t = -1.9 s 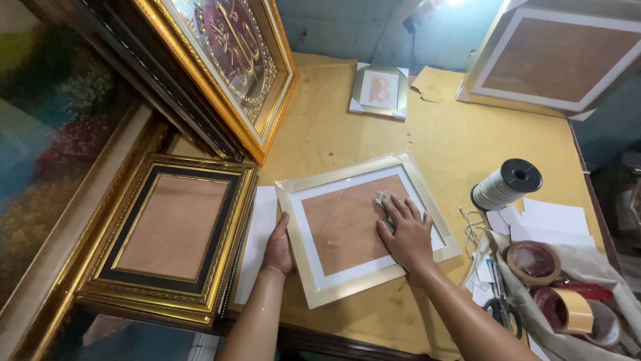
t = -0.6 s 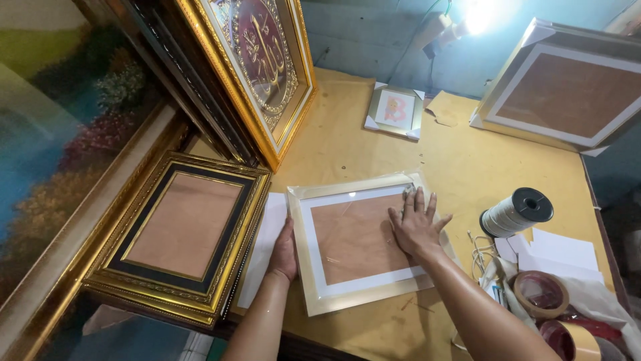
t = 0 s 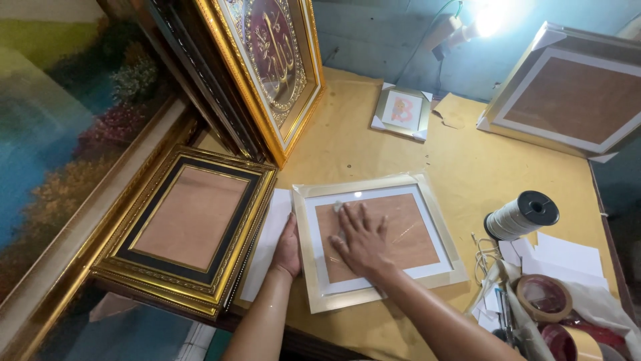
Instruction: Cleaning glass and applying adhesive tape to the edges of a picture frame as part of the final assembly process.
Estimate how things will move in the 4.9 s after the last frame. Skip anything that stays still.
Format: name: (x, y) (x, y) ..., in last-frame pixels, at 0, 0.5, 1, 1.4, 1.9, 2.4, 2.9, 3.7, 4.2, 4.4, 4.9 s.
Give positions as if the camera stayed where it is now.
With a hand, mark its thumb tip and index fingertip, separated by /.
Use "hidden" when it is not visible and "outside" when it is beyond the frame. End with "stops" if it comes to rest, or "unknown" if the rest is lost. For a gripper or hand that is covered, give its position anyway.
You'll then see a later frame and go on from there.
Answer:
grey wiping cloth: (340, 213) (413, 214) (415, 212) (417, 212) (416, 213) (410, 211) (409, 213) (344, 224) (408, 206) (351, 207) (406, 209)
left hand: (295, 206)/(315, 202) (300, 208)/(320, 204) (301, 208)/(321, 205) (293, 214)/(308, 208) (299, 213)/(315, 208) (300, 210)/(317, 205) (301, 211)/(317, 205) (298, 213)/(325, 212) (304, 214)/(319, 209) stops
right hand: (331, 237)/(339, 210) (401, 223)/(412, 206) (404, 224)/(414, 205) (408, 224)/(415, 205) (406, 225)/(414, 205) (403, 223)/(409, 204) (402, 223)/(408, 205) (331, 248)/(342, 217) (391, 216)/(406, 200) (336, 229)/(347, 203) (403, 222)/(406, 208)

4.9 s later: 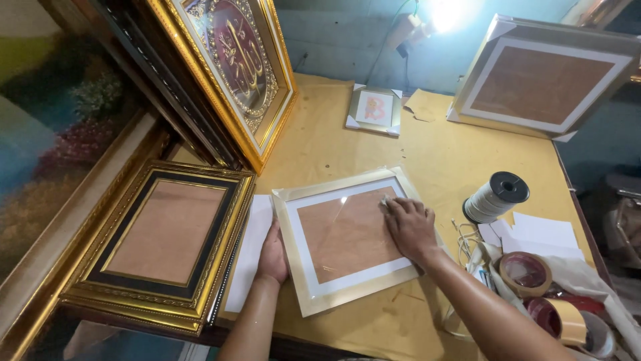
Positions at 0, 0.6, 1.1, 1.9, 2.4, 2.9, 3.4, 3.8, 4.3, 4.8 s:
pale gold picture frame with white mat: (356, 238) (356, 236) (368, 230) (369, 231) (363, 228) (362, 229) (364, 229) (369, 225) stops
grey wiping cloth: (387, 204) (466, 230) (476, 239) stops
left hand: (280, 213)/(298, 207) (292, 210)/(282, 207) (296, 247)/(277, 240) (297, 259)/(283, 257) (288, 258)/(279, 256) (289, 239)/(283, 239) (291, 248)/(286, 242) (293, 245)/(288, 232) stops
right hand: (385, 216)/(387, 202) (444, 245)/(444, 232) (442, 244)/(450, 255) (441, 244)/(452, 259) (436, 235)/(441, 256) (436, 237)/(438, 249) (434, 251)/(444, 240) (445, 253)/(451, 237) (442, 260)/(446, 252) (443, 259)/(448, 252)

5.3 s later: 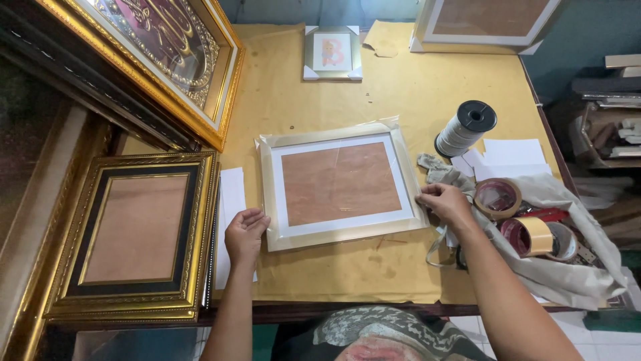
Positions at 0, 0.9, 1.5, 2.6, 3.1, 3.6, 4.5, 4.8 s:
bunch of clear plastic strips: hidden hidden hidden (323, 201) (324, 207) (315, 209) (276, 209) (234, 232)
left hand: (269, 218)/(257, 210) (269, 218)/(256, 211) (279, 206)/(263, 198) (330, 203)/(334, 208) (343, 204)/(331, 212) (330, 201)/(328, 215) (282, 194)/(285, 212) (236, 219)/(247, 233)
right hand: (416, 201)/(421, 195) (417, 202)/(421, 194) (404, 194)/(410, 186) (362, 230)/(355, 209) (389, 237)/(392, 228) (371, 239)/(372, 220) (350, 230)/(353, 226) (313, 246)/(315, 238)

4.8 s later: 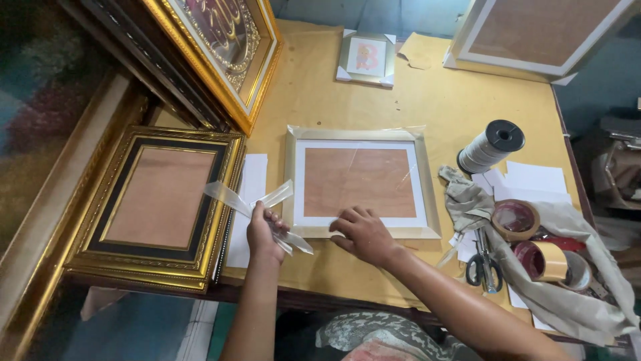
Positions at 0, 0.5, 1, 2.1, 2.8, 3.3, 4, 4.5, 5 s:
bunch of clear plastic strips: (257, 212) (246, 230) (278, 210) (331, 223) (353, 203) (389, 185) (404, 205) (385, 195) (362, 205)
left hand: (261, 199)/(269, 215) (253, 220)/(260, 234) (305, 203)/(298, 211) (329, 200)/(336, 201) (353, 189)/(364, 194) (389, 212)/(379, 218) (395, 207)/(388, 219) (382, 190)/(404, 202) (343, 186)/(343, 196)
right hand: (331, 236)/(334, 229) (291, 245)/(295, 229) (305, 190)/(308, 187) (414, 145)/(402, 139) (385, 226)/(378, 212) (373, 186)/(375, 209) (426, 169)/(421, 180) (418, 176)/(413, 197) (377, 206)/(361, 224)

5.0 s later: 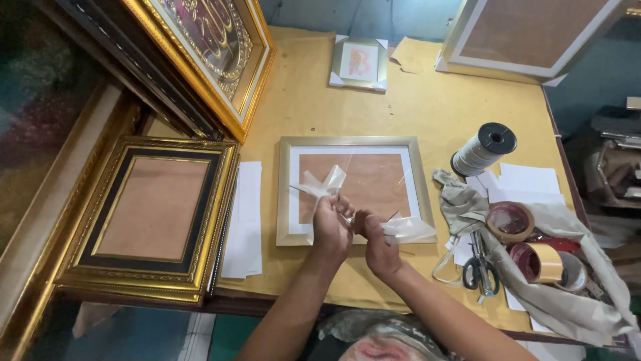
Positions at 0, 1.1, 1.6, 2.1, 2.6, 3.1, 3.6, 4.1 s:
bunch of clear plastic strips: (356, 214) (382, 225) (383, 223) (377, 216) (377, 219) (364, 206) (372, 210) (378, 210)
left hand: (337, 195)/(337, 205) (379, 224)/(393, 212) (379, 223)/(379, 219) (369, 212)/(364, 210) (374, 218)/(373, 214) (363, 211)/(357, 203) (363, 215)/(362, 208) (366, 215)/(361, 196)
right hand: (370, 215)/(354, 234) (370, 209)/(366, 215) (373, 200)/(382, 200) (368, 204)/(369, 203) (369, 197)/(372, 204) (360, 220)/(360, 207) (377, 217)/(373, 197) (387, 200)/(379, 204)

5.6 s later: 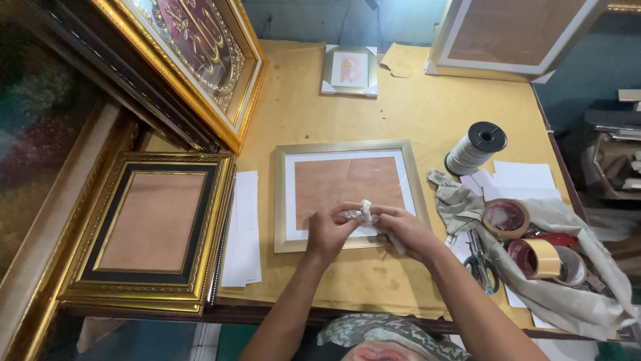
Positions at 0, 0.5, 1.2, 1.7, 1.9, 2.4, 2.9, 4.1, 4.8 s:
pale gold picture frame with white mat: (350, 195) (350, 195) (350, 195) (350, 195) (350, 195) (350, 195) (350, 195) (346, 195) (340, 208)
grey wiping cloth: (458, 202) (458, 202) (458, 202) (458, 202) (458, 202) (458, 202) (436, 190) (390, 190) (332, 187)
bunch of clear plastic strips: (365, 214) (348, 188) (424, 216) outside outside outside hidden hidden hidden
left hand: (364, 218)/(364, 204) (320, 202)/(314, 200) (372, 212)/(375, 212) (537, 290)/(540, 289) (590, 324)/(594, 329) (503, 251)/(504, 262) (340, 224)/(345, 221) (276, 181)/(262, 188) (244, 188)/(277, 187)
right hand: (373, 224)/(360, 209) (406, 189)/(421, 184) (413, 213)/(411, 217) outside outside (556, 257)/(566, 247) (444, 200)/(449, 186) (367, 200)/(389, 179) (312, 205)/(319, 180)

